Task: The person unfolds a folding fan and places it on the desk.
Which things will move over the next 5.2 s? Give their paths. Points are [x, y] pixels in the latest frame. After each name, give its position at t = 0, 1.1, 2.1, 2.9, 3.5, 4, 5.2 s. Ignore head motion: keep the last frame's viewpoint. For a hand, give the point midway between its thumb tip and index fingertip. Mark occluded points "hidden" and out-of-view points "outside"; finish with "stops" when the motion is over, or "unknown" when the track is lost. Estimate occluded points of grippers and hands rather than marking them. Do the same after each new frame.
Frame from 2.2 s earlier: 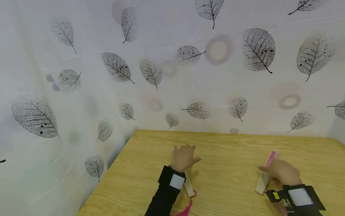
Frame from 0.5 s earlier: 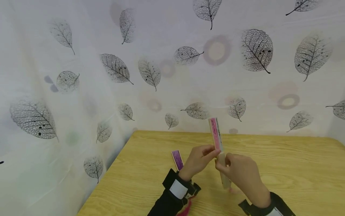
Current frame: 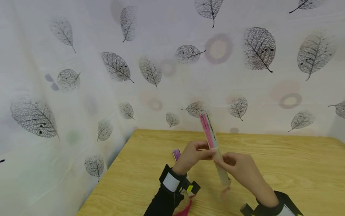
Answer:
pink folding fan: [215, 149] [215, 147] [215, 146] [216, 145] [216, 144] [217, 143] [217, 139]
right hand: [216, 162] [219, 157] [220, 155] [221, 155] [221, 154] [223, 152] [228, 149]

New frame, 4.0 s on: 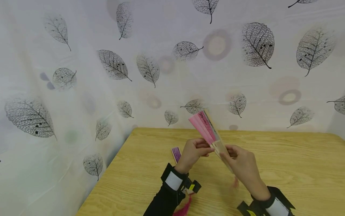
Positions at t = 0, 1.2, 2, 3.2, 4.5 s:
pink folding fan: [215, 141] [216, 137] [217, 135] [218, 131] [221, 128]
right hand: [222, 150] [227, 147] [228, 146] [232, 144] [236, 145]

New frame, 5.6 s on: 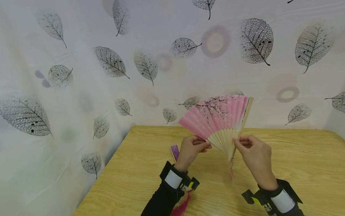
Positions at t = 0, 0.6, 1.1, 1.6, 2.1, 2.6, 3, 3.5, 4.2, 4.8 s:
pink folding fan: [220, 123] [222, 122] [223, 121] [224, 119] [226, 119] [226, 118] [225, 117] [226, 116] stops
left hand: [209, 142] [208, 141] [208, 141] [206, 140] [206, 139] [206, 138] [205, 137] [203, 136] [202, 135] [201, 134]

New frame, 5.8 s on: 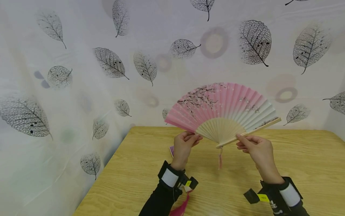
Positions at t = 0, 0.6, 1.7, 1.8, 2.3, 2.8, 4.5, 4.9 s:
pink folding fan: [222, 113] [221, 112] [220, 110] [220, 110] [219, 109] [230, 121] [279, 154] [276, 154]
left hand: [198, 134] [197, 133] [196, 133] [196, 133] [195, 133] [210, 140] [257, 160] [225, 143]
right hand: [239, 138] [239, 139] [241, 139] [239, 138] [240, 138] [252, 138] unknown

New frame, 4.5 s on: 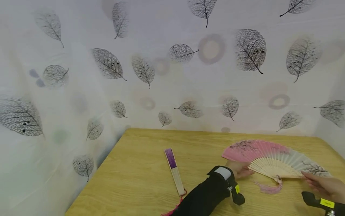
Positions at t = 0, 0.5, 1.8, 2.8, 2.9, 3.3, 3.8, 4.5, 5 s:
purple folding fan: [175, 171] [175, 171] [174, 171] [196, 144] [196, 143] [199, 137] stops
left hand: [250, 165] [220, 146] [172, 133] [193, 143] [196, 143] stops

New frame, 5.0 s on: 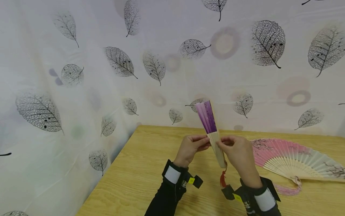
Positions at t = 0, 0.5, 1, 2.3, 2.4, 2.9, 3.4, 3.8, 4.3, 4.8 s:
purple folding fan: [213, 133] [213, 133] [213, 131] [214, 127] [215, 127] [215, 125] [217, 124] [218, 122] stops
right hand: [218, 141] [220, 141] [221, 140] [226, 137] [226, 137] [228, 136] [230, 135] [232, 135] [233, 135] [235, 135]

